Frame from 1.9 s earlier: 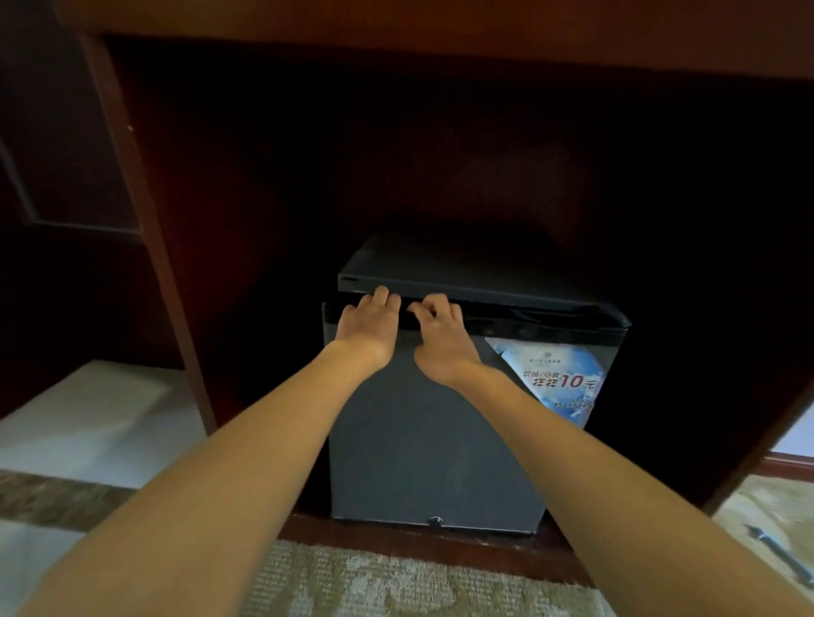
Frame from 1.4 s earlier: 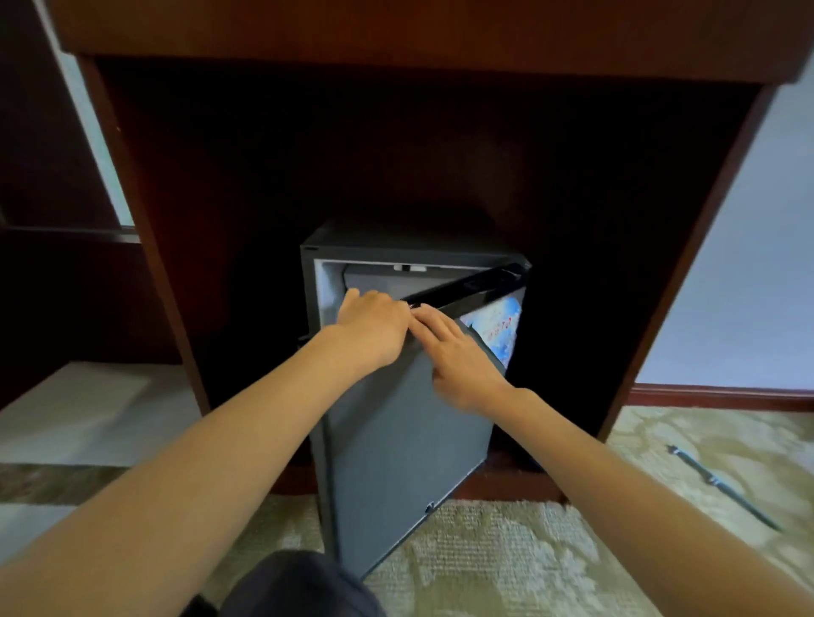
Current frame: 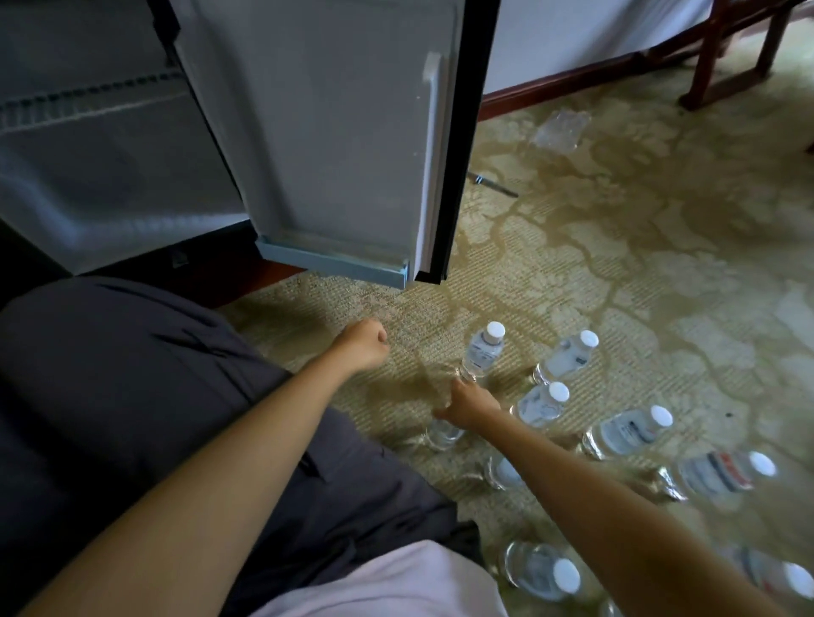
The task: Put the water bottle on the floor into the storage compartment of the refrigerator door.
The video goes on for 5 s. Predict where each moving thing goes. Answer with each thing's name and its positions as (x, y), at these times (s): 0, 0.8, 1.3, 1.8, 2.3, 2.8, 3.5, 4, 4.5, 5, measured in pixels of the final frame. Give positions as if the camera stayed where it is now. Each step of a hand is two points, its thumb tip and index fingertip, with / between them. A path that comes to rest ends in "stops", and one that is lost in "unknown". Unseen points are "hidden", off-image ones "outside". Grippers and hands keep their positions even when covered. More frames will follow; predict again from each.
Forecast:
clear water bottle with white cap: (445, 430) (401, 307) (333, 206) (311, 167) (305, 177) stops
clear water bottle with white cap: (482, 352) (482, 352) (482, 352) (482, 352) (482, 352) (482, 352) (482, 352) (482, 352) (472, 353) (398, 268)
left hand: (381, 347)/(390, 355) (391, 323)/(394, 287) (347, 212)/(344, 172) (307, 165)/(302, 127) (259, 176)/(281, 152) (258, 175)/(283, 172) (258, 186)/(280, 177) (417, 295)/(422, 292) (404, 320)/(411, 304) (393, 291)/(396, 271)
right hand: (431, 410)/(453, 384) (390, 284)/(395, 271) (317, 173)/(312, 150) (306, 205)/(300, 171) (286, 199)/(309, 170) (295, 207)/(316, 185) (317, 218)/(334, 200) (472, 330)/(481, 309) (472, 333)/(480, 317) (389, 242)/(396, 237)

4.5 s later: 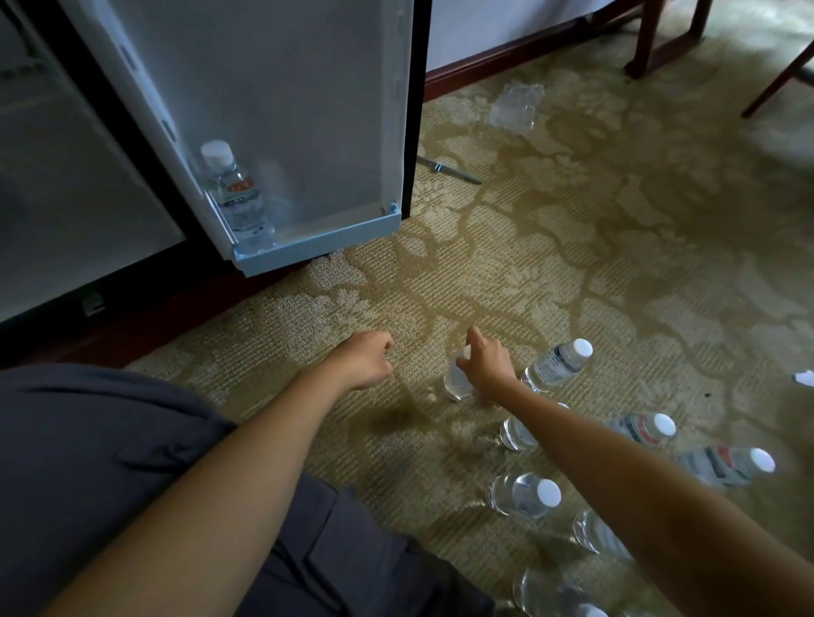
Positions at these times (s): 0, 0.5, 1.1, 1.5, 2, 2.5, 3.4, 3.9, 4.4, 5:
clear water bottle with white cap: (460, 374) (372, 298) (285, 217) (290, 168) (292, 187) (288, 191) (284, 182) stops
clear water bottle with white cap: (521, 433) (521, 433) (521, 433) (521, 433) (521, 433) (521, 433) (521, 433) (522, 428) (402, 371) (318, 274)
left hand: (388, 361)/(392, 337) (371, 330)/(370, 304) (309, 212)/(277, 193) (282, 162)/(233, 133) (240, 190)/(218, 134) (233, 200)/(215, 142) (438, 382)/(444, 372) (424, 396)/(430, 381) (386, 381)/(392, 331) (335, 289)/(322, 248)
right hand: (462, 357)/(468, 336) (361, 278)/(369, 269) (306, 270)/(305, 229) (284, 219)/(300, 185) (277, 220)/(296, 191) (290, 228)/(309, 200) (530, 424)/(551, 383) (522, 418)/(526, 393) (406, 358)/(402, 339) (337, 260)/(317, 225)

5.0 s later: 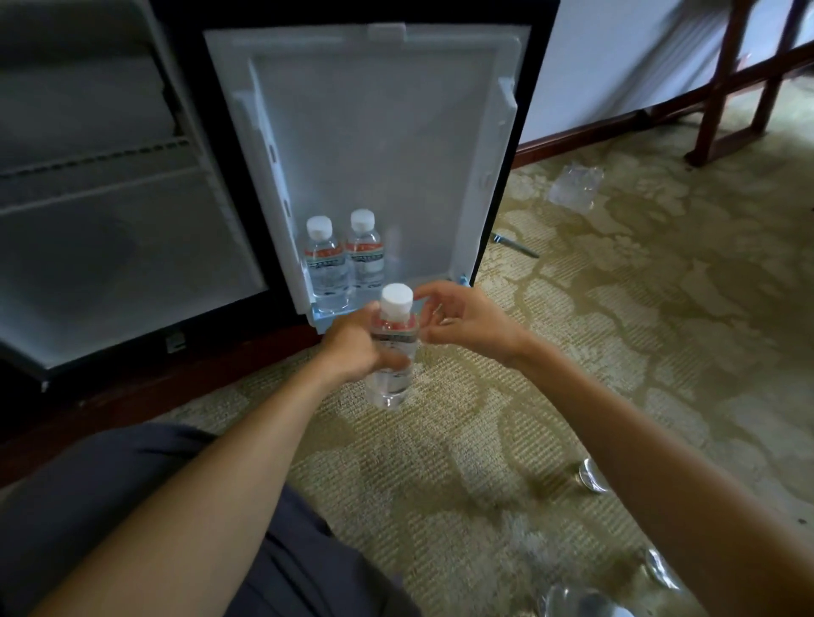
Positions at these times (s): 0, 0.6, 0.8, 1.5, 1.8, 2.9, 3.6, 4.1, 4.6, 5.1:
clear water bottle with white cap: (394, 346) (392, 281) (392, 276) (406, 251) (405, 254) (401, 248) stops
clear water bottle with white cap: (579, 603) (579, 603) (579, 603) (579, 603) (579, 603) (579, 603) (564, 576) (472, 423) (429, 345) (451, 281)
left hand: (412, 365)/(402, 323) (414, 292)/(391, 257) (411, 283)/(390, 251) (359, 250)/(368, 205) (359, 256)/(367, 205) (536, 557)/(539, 522) (510, 556)/(519, 512) (489, 459)/(489, 398) (440, 363)/(443, 328) (416, 256)/(407, 224)
right hand: (420, 339)/(405, 303) (370, 320)/(393, 286) (376, 309)/(393, 274) (386, 284)/(404, 256) (388, 289)/(404, 264) (599, 590)/(617, 565) (571, 561)/(588, 542) (478, 404)/(497, 399) (437, 385)/(443, 350) (421, 307)/(446, 277)

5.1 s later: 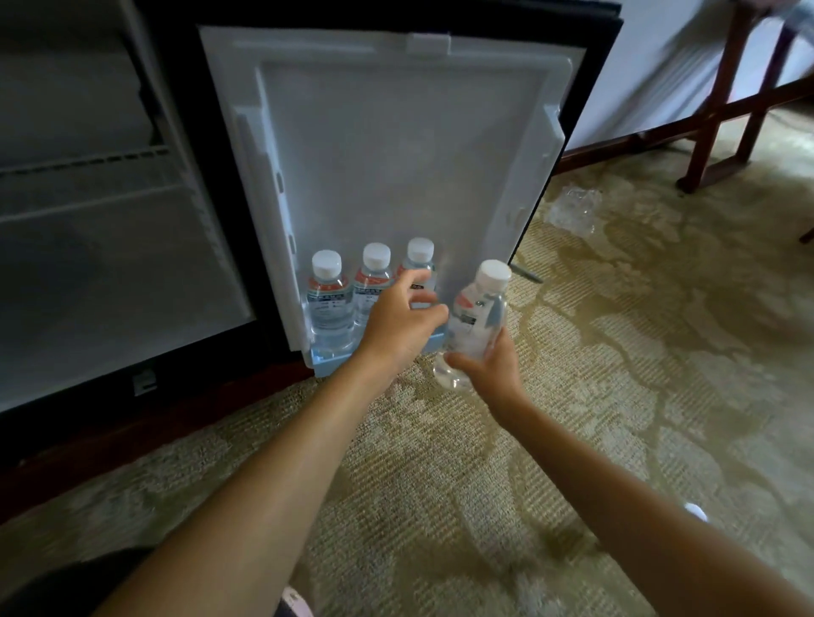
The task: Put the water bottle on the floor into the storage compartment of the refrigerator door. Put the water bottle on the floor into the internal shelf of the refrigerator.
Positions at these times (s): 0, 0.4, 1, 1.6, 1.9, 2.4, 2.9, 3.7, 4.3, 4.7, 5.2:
clear water bottle with white cap: (473, 324) (464, 267) (453, 278) (457, 283) stops
clear water bottle with white cap: outside outside outside outside outside outside outside (627, 588) (169, 282) outside outside
left hand: (445, 306)/(432, 266) (387, 304)/(375, 239) (379, 311)/(380, 240) (455, 398)/(453, 337) (557, 504)/(551, 455) outside outside outside/(646, 552) (165, 250)/(133, 230) outside outside
right hand: (442, 358)/(468, 321) (434, 301)/(460, 270) (430, 320)/(455, 291) (522, 409)/(537, 361) (613, 540)/(618, 487) outside outside (651, 593)/(663, 594) (210, 391)/(203, 310) outside outside

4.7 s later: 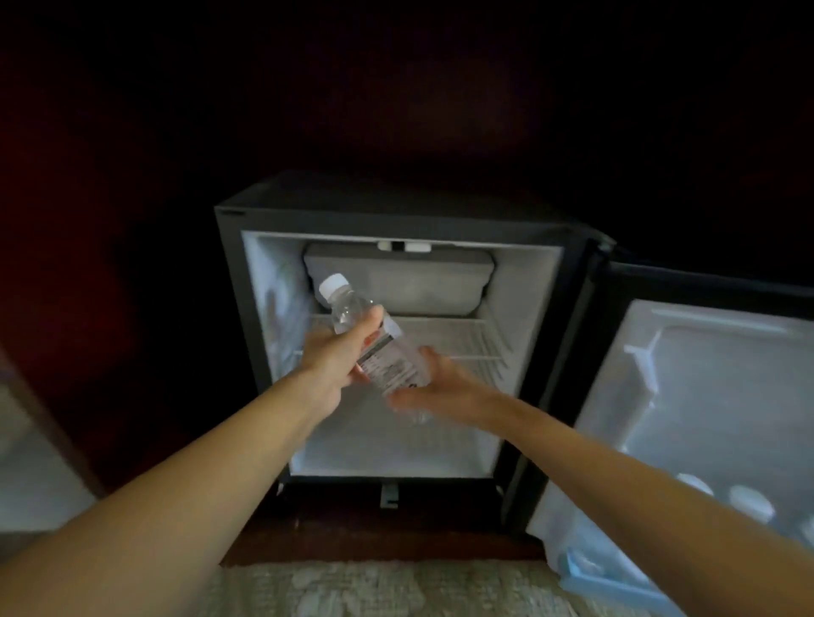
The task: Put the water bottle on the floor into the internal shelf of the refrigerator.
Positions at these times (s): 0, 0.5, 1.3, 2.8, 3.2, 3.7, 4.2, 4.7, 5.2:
clear water bottle with white cap: (376, 347) (325, 288) (321, 277) hidden hidden hidden hidden (319, 279) (319, 279)
clear water bottle with white cap: hidden hidden hidden hidden hidden hidden hidden outside (412, 370)
left hand: (385, 306)/(374, 324) (328, 270)/(320, 259) (309, 304)/(307, 265) unknown
right hand: (391, 399)/(388, 376) (325, 332)/(336, 301) (308, 325)/(327, 291) unknown

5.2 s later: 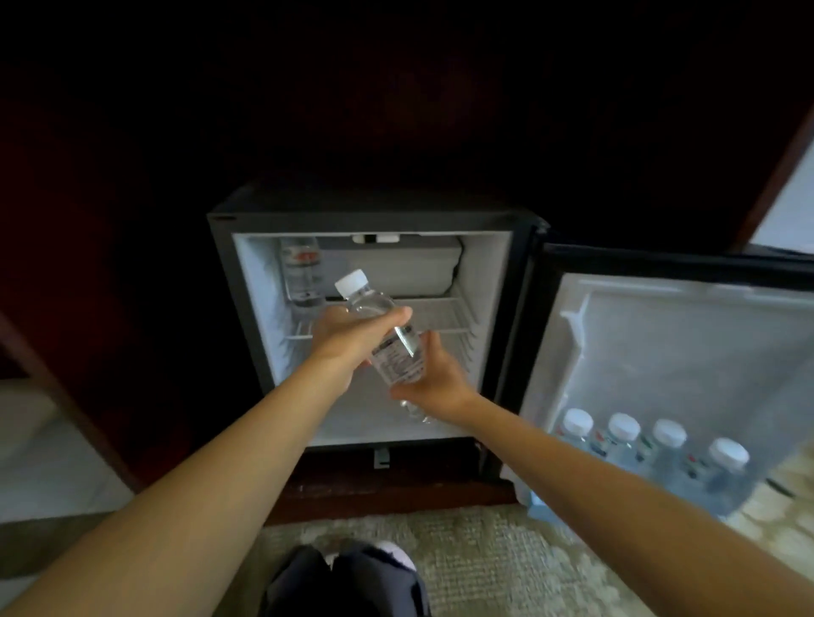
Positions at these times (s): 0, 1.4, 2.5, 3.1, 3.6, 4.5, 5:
clear water bottle with white cap: (387, 342) (333, 270) hidden hidden hidden hidden (376, 307)
clear water bottle with white cap: hidden hidden hidden hidden hidden outside (531, 473)
left hand: (411, 307)/(388, 316) (302, 306)/(312, 295) outside unknown
right hand: (387, 389)/(408, 346) (326, 308)/(339, 276) outside unknown

